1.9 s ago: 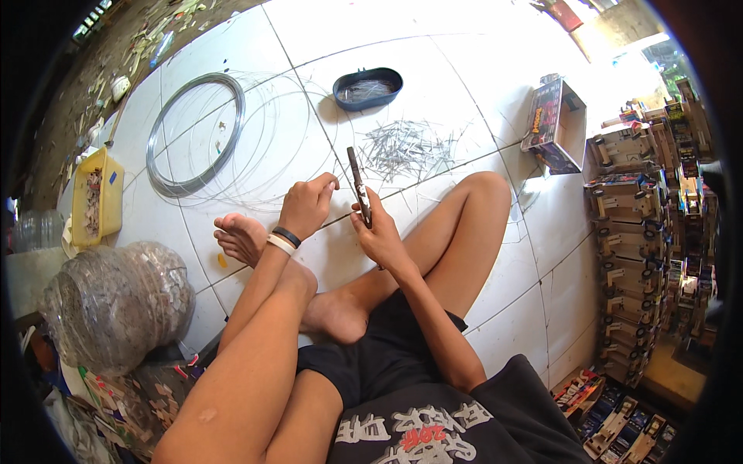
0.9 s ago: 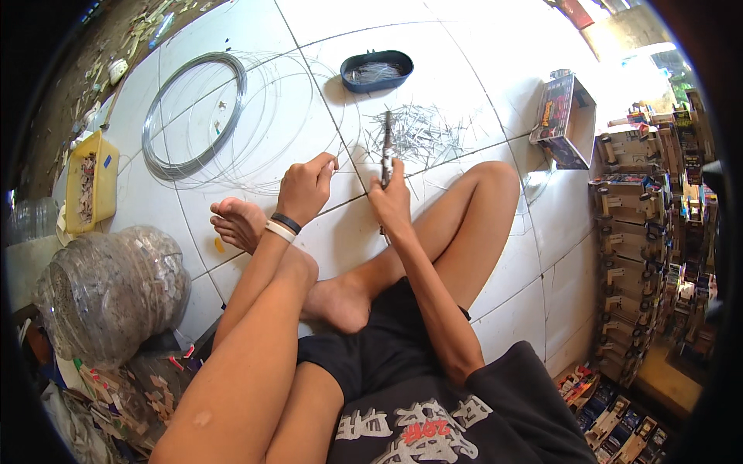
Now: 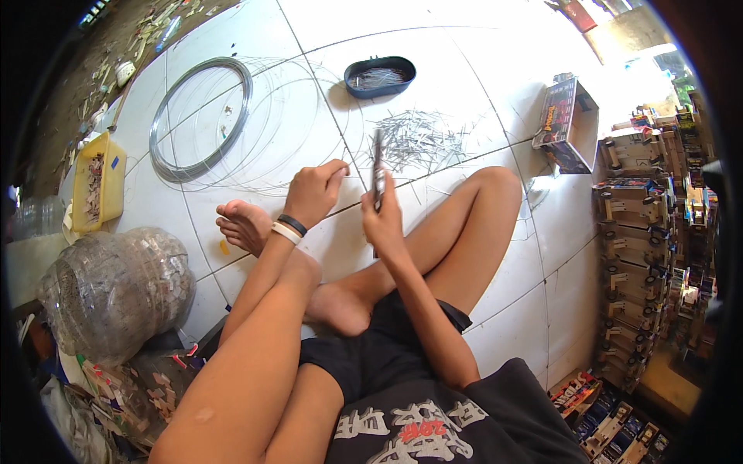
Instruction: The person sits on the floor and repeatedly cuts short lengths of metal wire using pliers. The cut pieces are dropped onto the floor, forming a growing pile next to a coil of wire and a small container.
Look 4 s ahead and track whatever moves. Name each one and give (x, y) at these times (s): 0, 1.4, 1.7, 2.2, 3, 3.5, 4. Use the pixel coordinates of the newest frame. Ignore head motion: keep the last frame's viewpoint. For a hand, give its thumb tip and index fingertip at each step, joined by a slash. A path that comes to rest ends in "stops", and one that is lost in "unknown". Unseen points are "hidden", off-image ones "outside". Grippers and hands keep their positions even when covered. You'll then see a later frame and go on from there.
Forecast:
metal cutting pliers: (377, 174) (387, 168) (370, 175) (393, 156) (380, 167) stops
right hand: (365, 195)/(383, 169) (374, 189)/(388, 164) (361, 202)/(372, 173) (375, 176)/(390, 156) (368, 190)/(379, 160) (376, 192)/(381, 180) (374, 183)/(384, 180)

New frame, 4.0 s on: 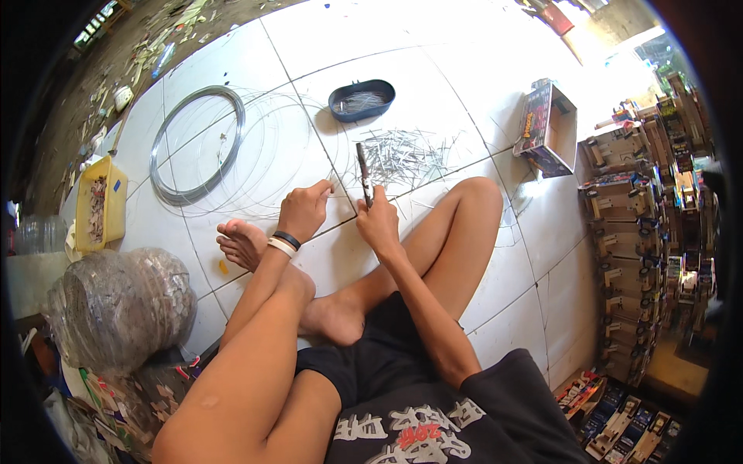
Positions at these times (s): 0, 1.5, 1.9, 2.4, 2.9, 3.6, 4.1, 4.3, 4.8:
metal cutting pliers: (366, 182) (352, 197) (347, 195) (386, 191) (391, 199) (387, 202) stops
loose loops of thin wire: (264, 157) (264, 158) (263, 156) (264, 157) (246, 187) (239, 186) (235, 200) (232, 190) (222, 152)
left hand: (326, 191)/(329, 190) (332, 186)/(336, 183) (327, 186)/(330, 185) (299, 196)/(283, 198) (264, 202)/(246, 186) (247, 226)/(232, 211) (272, 274)/(265, 257) (256, 251)/(253, 237) (221, 211)/(217, 201)
right hand: (362, 201)/(371, 198) (348, 217)/(355, 203) (347, 211)/(354, 206) (375, 206)/(382, 199) (380, 215)/(383, 212) (381, 222)/(380, 211) stops

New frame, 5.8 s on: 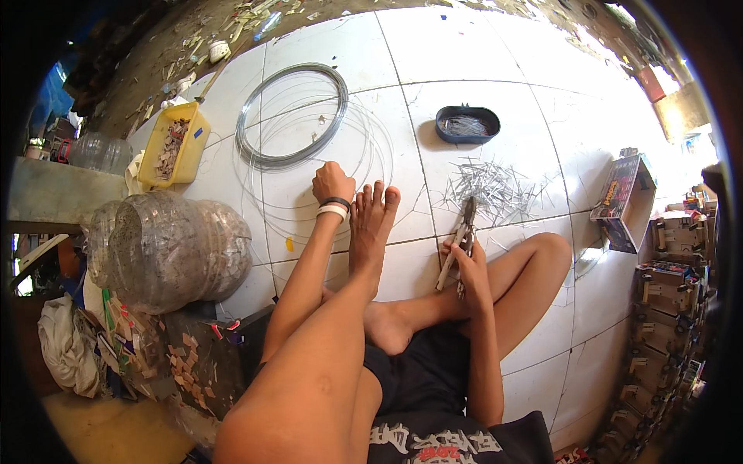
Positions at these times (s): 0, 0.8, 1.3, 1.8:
loose loops of thin wire: (319, 168) (319, 167) (332, 166) (330, 158)
left hand: (349, 177)/(340, 178) (372, 172)/(362, 183) (402, 177)/(397, 184) (398, 192)/(379, 168)

